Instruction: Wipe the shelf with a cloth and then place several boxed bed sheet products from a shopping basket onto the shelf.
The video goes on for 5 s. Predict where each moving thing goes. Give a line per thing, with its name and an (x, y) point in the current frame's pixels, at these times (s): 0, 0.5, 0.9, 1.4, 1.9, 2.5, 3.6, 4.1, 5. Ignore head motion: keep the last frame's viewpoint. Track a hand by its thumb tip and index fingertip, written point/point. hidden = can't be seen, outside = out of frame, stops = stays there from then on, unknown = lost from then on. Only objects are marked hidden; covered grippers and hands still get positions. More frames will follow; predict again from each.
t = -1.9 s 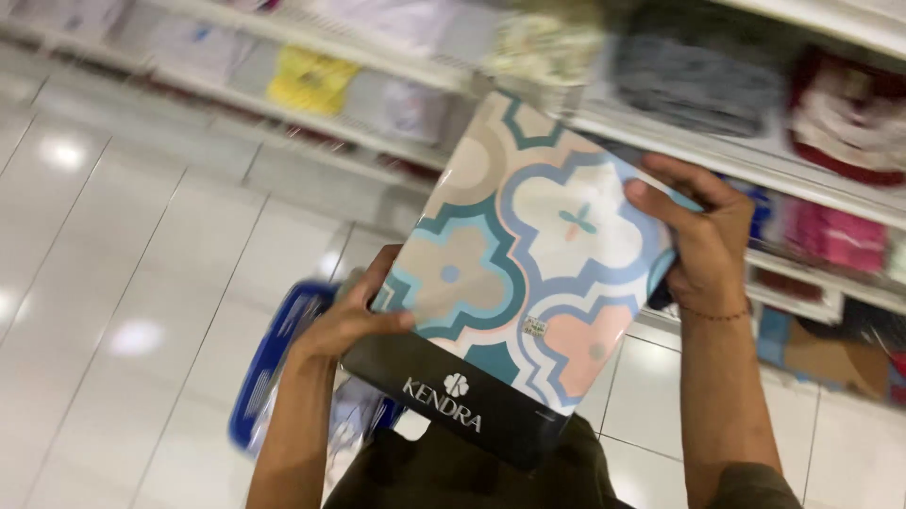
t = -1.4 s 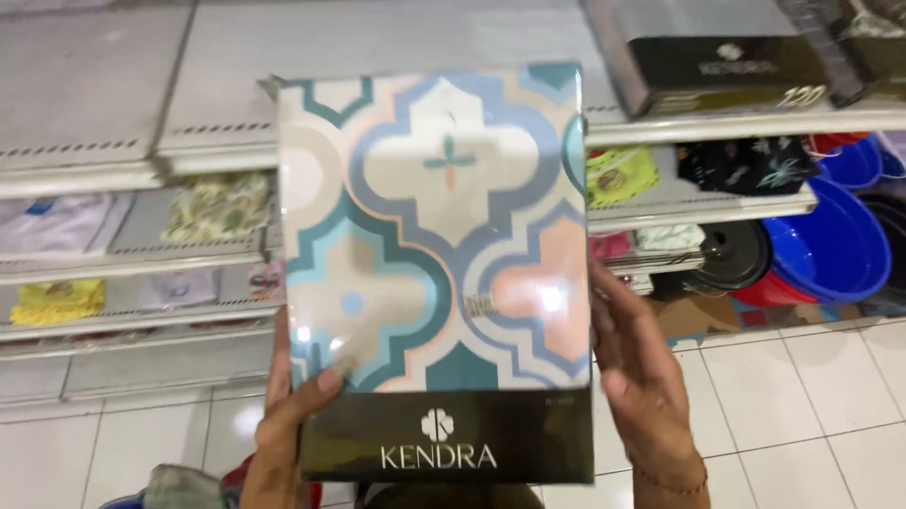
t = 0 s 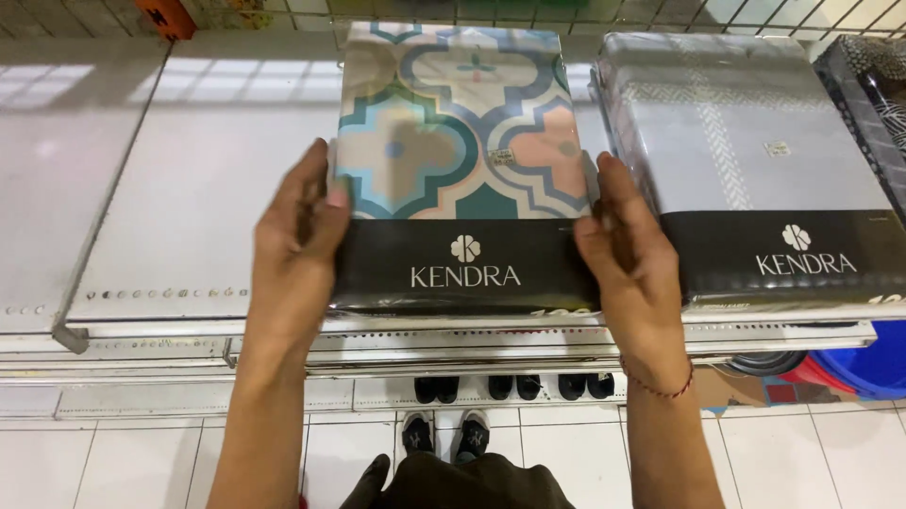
teal and pink geometric Kendra bed sheet pack: (462, 170) (460, 172) (461, 168) (452, 166) (455, 168) (458, 167) (400, 208) stops
left hand: (345, 193)/(324, 150) (340, 205)/(338, 159) (337, 205)/(337, 155) (330, 196)/(325, 156) (331, 197)/(331, 157) (337, 199)/(334, 155) (103, 403)/(167, 380) outside outside
right hand: (574, 232)/(593, 170) (587, 228)/(586, 170) (583, 230)/(579, 170) (576, 224)/(574, 169) (580, 228)/(578, 172) (580, 227)/(574, 173) (541, 381)/(524, 354) outside outside

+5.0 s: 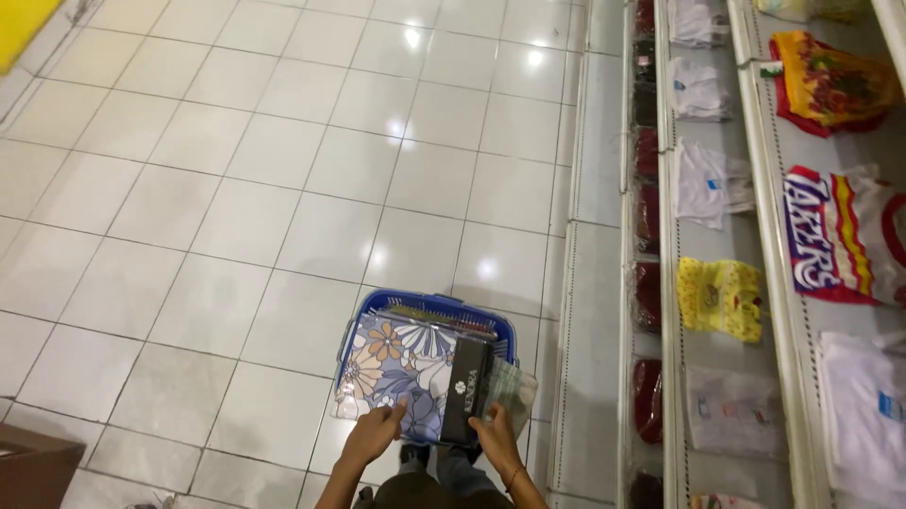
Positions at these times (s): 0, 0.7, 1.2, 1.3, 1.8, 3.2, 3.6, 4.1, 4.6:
blue floral Kendra bed sheet pack: (416, 379) (417, 362) (411, 364) (411, 364) (415, 361) outside outside hidden hidden
left hand: (406, 409)/(392, 442) (363, 329)/(342, 326) (369, 335)/(353, 326) (367, 330)/(354, 327) (370, 321)/(362, 317) (520, 489)/(554, 502) outside outside outside
right hand: (472, 415)/(489, 403) (454, 378)/(495, 366) (453, 380)/(480, 387) (454, 380)/(484, 385) (457, 379)/(486, 377) outside outside unknown

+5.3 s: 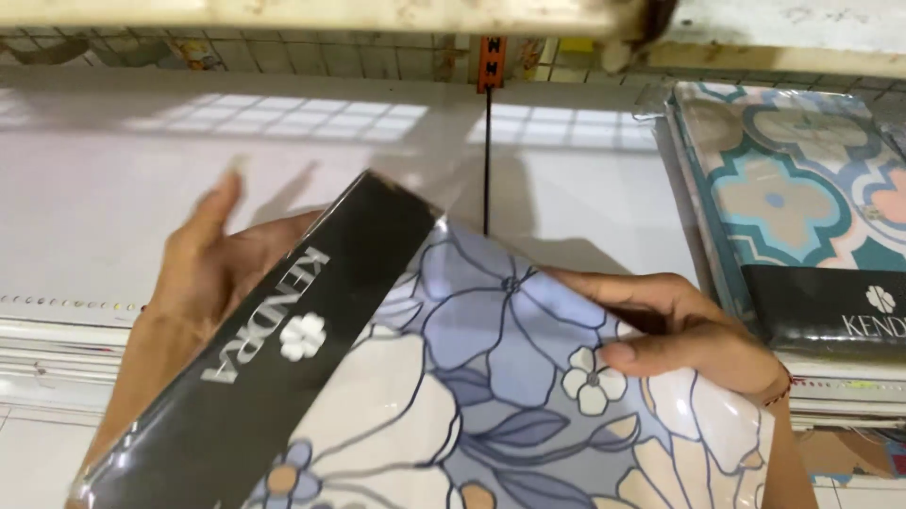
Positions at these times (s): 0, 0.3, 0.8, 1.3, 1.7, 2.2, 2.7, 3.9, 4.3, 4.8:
blue floral Kendra bed sheet pack: (439, 389) (460, 364) (412, 193) (547, 195) (544, 199) (537, 200) (546, 200) stops
left hand: (217, 175)/(335, 225) (295, 259)/(312, 225) (248, 270)/(253, 245) (404, 271)/(390, 263) (413, 253)/(399, 275) (413, 210)/(404, 169) (431, 224)/(420, 170) (437, 225)/(428, 175) (438, 225)/(431, 174) (432, 228)/(421, 178)
right hand: (613, 343)/(558, 278) (640, 272)/(555, 252) (644, 353)/(608, 243) (650, 248)/(641, 196) (638, 265)/(661, 212) (660, 237)/(654, 180) (664, 243)/(658, 192) (658, 242)/(658, 182) stops

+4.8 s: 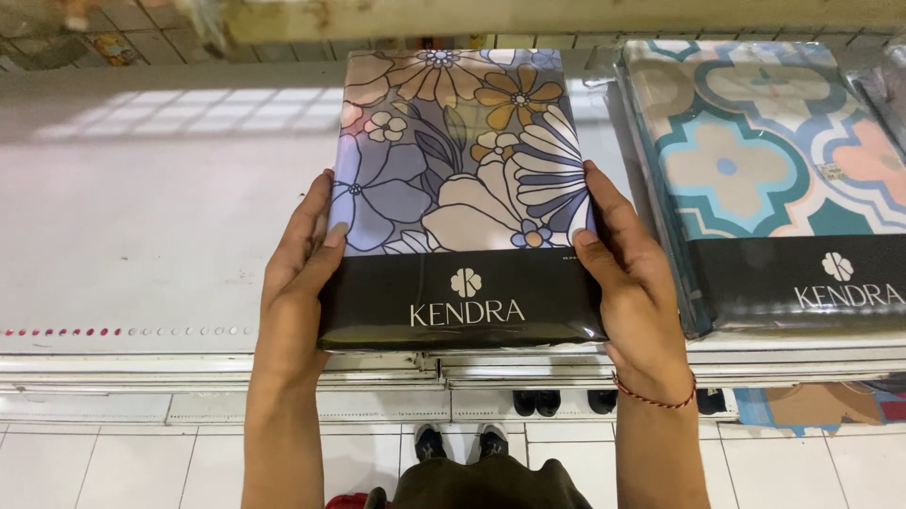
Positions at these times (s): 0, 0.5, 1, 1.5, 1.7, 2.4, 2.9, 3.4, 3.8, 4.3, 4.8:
blue floral Kendra bed sheet pack: (460, 198) (444, 204) (419, 219) hidden hidden hidden hidden hidden hidden hidden (326, 203)
left hand: (338, 233)/(331, 177) (304, 226)/(312, 187) (260, 246)/(265, 205) outside outside outside outside outside outside outside outside
right hand: (576, 235)/(579, 171) (571, 237)/(556, 188) (543, 240)/(535, 189) unknown

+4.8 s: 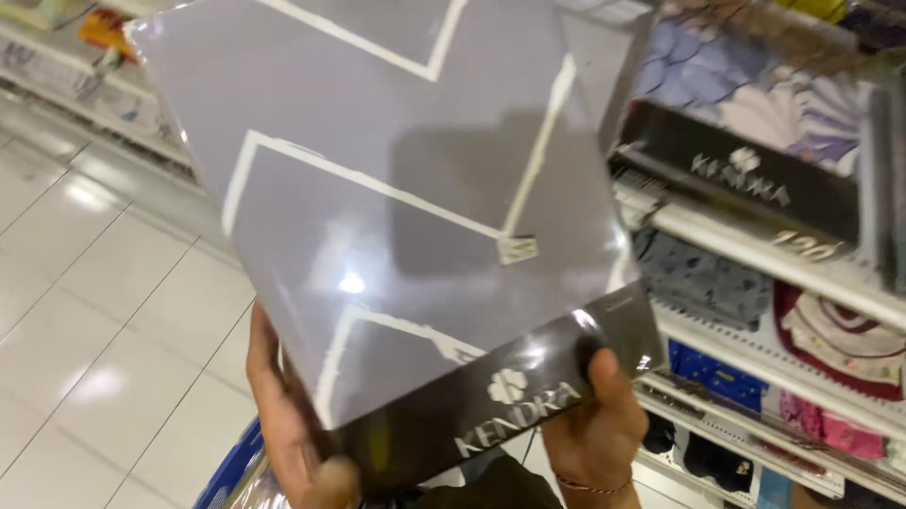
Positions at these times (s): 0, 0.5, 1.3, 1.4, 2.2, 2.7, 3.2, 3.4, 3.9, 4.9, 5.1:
gray zigzag Kendra bed sheet pack: (411, 226) (490, 129) (487, 44) (496, 73) (510, 79) (526, 55) (518, 58) (511, 68) (508, 66) (494, 55) (468, 31)
left hand: (294, 368)/(258, 303) (399, 247)/(334, 162) (391, 30)/(409, 9) (412, 36)/(431, 19) (426, 50)/(433, 22) (433, 47)/(446, 28) (422, 57)/(440, 30) (415, 60)/(438, 29) (408, 58)/(430, 26) (426, 74)/(437, 23) (407, 67)/(418, 16)
right hand: (614, 361)/(590, 320) (700, 248)/(664, 185) (568, 136)/(604, 108) (573, 148)/(605, 124) (578, 157)/(620, 133) (580, 147)/(625, 94) (588, 147)/(623, 104) (578, 149)/(615, 103) (567, 147)/(614, 101) (613, 141)/(626, 135) (588, 102)/(596, 105)

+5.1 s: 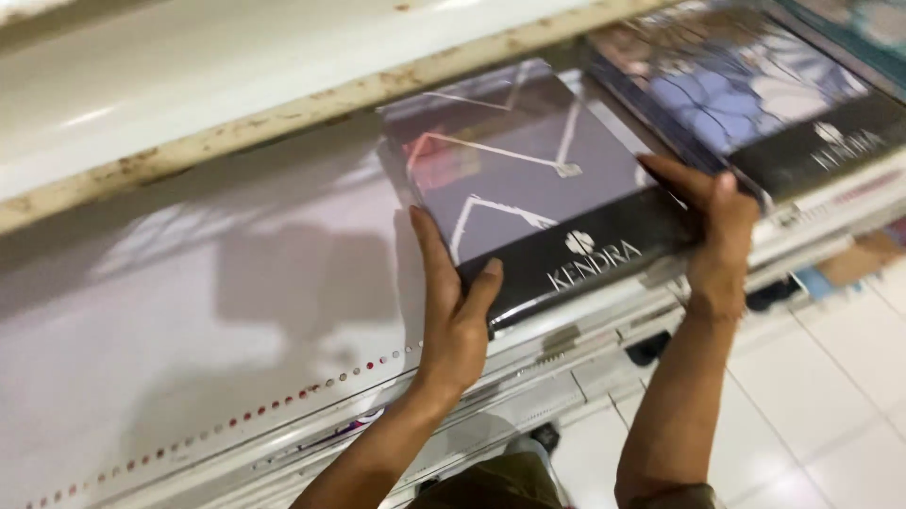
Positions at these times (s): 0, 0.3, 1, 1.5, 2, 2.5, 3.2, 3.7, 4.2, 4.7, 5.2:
gray zigzag Kendra bed sheet pack: (531, 191) (493, 188) hidden hidden hidden hidden hidden hidden (528, 151) stops
pink and tan Athaya bed sheet pack: hidden hidden outside outside outside outside outside outside outside (198, 478) outside
left hand: (497, 267)/(424, 210) (460, 269)/(402, 208) (532, 363)/(532, 327) outside outside outside outside outside outside outside outside
right hand: (745, 174)/(664, 160) (716, 183)/(632, 169) outside outside outside outside outside outside outside outside outside/(172, 463)

